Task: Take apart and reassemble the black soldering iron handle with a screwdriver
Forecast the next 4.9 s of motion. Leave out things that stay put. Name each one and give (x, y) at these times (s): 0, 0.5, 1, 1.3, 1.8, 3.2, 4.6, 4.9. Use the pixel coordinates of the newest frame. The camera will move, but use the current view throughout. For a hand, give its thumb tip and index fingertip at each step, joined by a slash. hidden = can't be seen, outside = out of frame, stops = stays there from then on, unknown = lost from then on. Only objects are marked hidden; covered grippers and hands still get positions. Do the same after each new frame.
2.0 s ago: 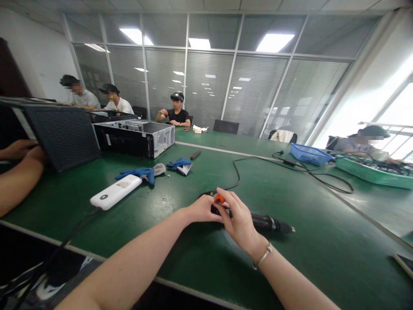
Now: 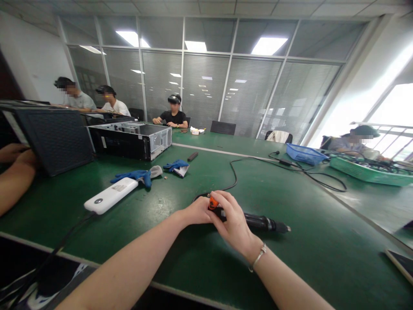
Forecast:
orange and black screwdriver: (213, 203) (217, 199) (218, 221) (218, 242) (230, 230) stops
black corded soldering iron body: (253, 221) (253, 221) (259, 223) (247, 221) (250, 218) hidden (362, 225) (342, 214)
black handle cover shell: hidden hidden hidden (236, 217) (239, 216) (208, 202) (242, 221) (241, 223)
left hand: (220, 220)/(224, 211) (221, 222)/(225, 214) (220, 223)/(227, 214) (222, 225)/(229, 209) (222, 227)/(229, 209) (211, 204)/(215, 200) (223, 220)/(228, 214) (222, 223)/(227, 215)
right hand: (215, 210)/(211, 193) (218, 207)/(213, 190) (218, 230)/(209, 210) (224, 249)/(209, 236) (261, 229)/(254, 213) unknown

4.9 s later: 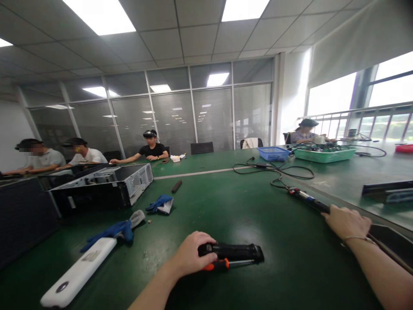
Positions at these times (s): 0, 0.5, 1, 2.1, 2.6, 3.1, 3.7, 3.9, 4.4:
black corded soldering iron body: (318, 204) (244, 215) (232, 232) (225, 235) (227, 237) (231, 237) (228, 237) stops
black handle cover shell: (232, 251) (231, 253) (231, 253) (219, 234) stops
left hand: (215, 259)/(219, 246) (208, 238)/(208, 223) (203, 241)/(206, 224) (204, 253)/(206, 214) (211, 252)/(214, 226) (208, 251)/(214, 225) (205, 249)/(215, 224) (206, 249)/(215, 225) (205, 246)/(214, 224)
right hand: (323, 210)/(328, 215) (255, 222)/(250, 213) (242, 240)/(235, 229) (235, 239)/(225, 229) (235, 238)/(224, 230) (238, 238)/(228, 230) stops

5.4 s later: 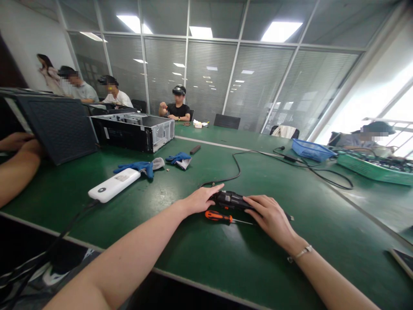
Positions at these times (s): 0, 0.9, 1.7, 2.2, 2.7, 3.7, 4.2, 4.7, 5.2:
orange and black screwdriver: (228, 219) (228, 219) (228, 219) (228, 219) (220, 214) (258, 204) (247, 199) (250, 197) (251, 199)
black corded soldering iron body: (242, 202) (242, 203) (244, 202) (244, 204) (252, 207) (245, 209) (240, 209) (242, 210) (247, 211)
black handle cover shell: (234, 200) (234, 201) (236, 199) (236, 201) (242, 203) (236, 205) (232, 205) stops
left hand: (214, 203)/(225, 185) (214, 204)/(227, 191) (223, 203)/(228, 191) (223, 206)/(228, 193) (223, 207)/(229, 194) (225, 212)/(229, 197) stops
right hand: (248, 209)/(243, 199) (248, 209)/(243, 199) (250, 207)/(243, 197) (249, 208)/(244, 199) (231, 222)/(222, 212) (253, 212)/(264, 193) (244, 204)/(241, 188) (247, 205)/(250, 186) (245, 206)/(252, 188)

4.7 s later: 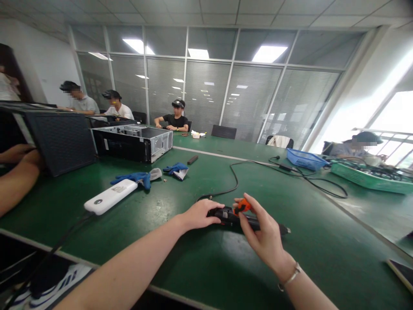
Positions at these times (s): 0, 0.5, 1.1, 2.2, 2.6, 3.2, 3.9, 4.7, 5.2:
orange and black screwdriver: (242, 207) (243, 209) (243, 211) (251, 204) (243, 201) stops
left hand: (221, 224)/(226, 208) (221, 224)/(226, 207) (221, 224)/(225, 208) (222, 234)/(227, 213) stops
right hand: (241, 215)/(242, 196) (239, 216)/(244, 198) (241, 219)/(244, 199) (247, 210)/(256, 192) (243, 209)/(246, 190) (241, 210)/(247, 194) (241, 210)/(247, 192) (243, 209)/(248, 190) (241, 211)/(250, 189)

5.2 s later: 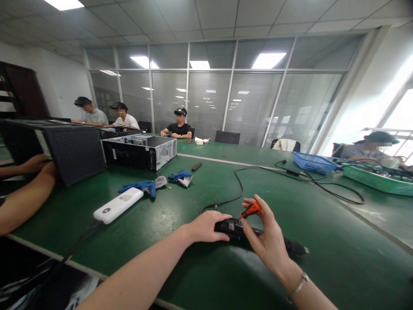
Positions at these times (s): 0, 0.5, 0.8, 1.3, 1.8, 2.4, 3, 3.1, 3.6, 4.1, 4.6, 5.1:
orange and black screwdriver: (251, 209) (242, 206) (223, 211) (219, 219) (224, 218) (220, 215) (226, 213) (225, 215) (224, 214) (226, 216) (248, 210) (300, 221)
black corded soldering iron body: (245, 232) (242, 231) (262, 239) (263, 240) (265, 241) (262, 238) (261, 233) (261, 232) (259, 233) (261, 235) (274, 239) (259, 234)
black handle cover shell: (237, 228) (234, 226) (232, 224) (232, 228) (235, 229) (260, 236) (257, 231) (257, 230) (254, 230) (256, 232) (229, 225) (248, 229)
left hand: (231, 244)/(235, 219) (227, 238)/(227, 224) (227, 237)/(224, 228) (227, 236)/(224, 229) (226, 236)/(223, 229) (225, 234)/(227, 226) (223, 229)/(225, 225) (223, 230)/(226, 224) (223, 229)/(226, 224) (223, 229)/(227, 224) (226, 234)/(227, 224) (227, 234)/(230, 221)
right hand: (247, 219)/(255, 196) (240, 216)/(247, 195) (226, 217)/(220, 201) (226, 225)/(219, 208) (225, 222)/(220, 206) (225, 225)/(217, 208) (224, 222)/(217, 205) (226, 222)/(216, 207) (225, 223)/(216, 207) (223, 220)/(216, 207) (242, 219)/(248, 205) (299, 222)/(293, 212)

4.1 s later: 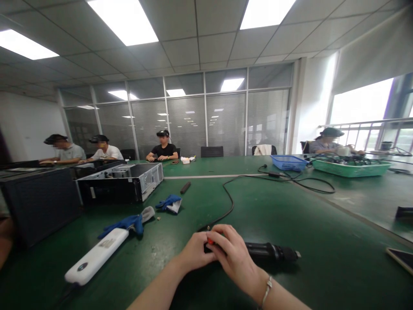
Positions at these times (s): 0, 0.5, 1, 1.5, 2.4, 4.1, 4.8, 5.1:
orange and black screwdriver: (210, 241) (226, 231) (287, 225) (308, 240) (266, 223) (244, 291) stops
black corded soldering iron body: (253, 251) (265, 252) (250, 250) (251, 248) (251, 250) hidden (341, 226) (341, 226)
black handle cover shell: (250, 249) (223, 248) (242, 248) (241, 246) (243, 249) hidden (272, 217) (258, 218)
left hand: (218, 255)/(221, 248) (222, 259)/(222, 248) (223, 259)/(224, 243) (222, 258)/(223, 238) (216, 237)/(221, 236) (213, 235)/(216, 235) stops
right hand: (214, 245)/(204, 232) (229, 239)/(227, 224) (288, 226)/(281, 217) (263, 232)/(258, 223) (266, 230)/(262, 223) unknown

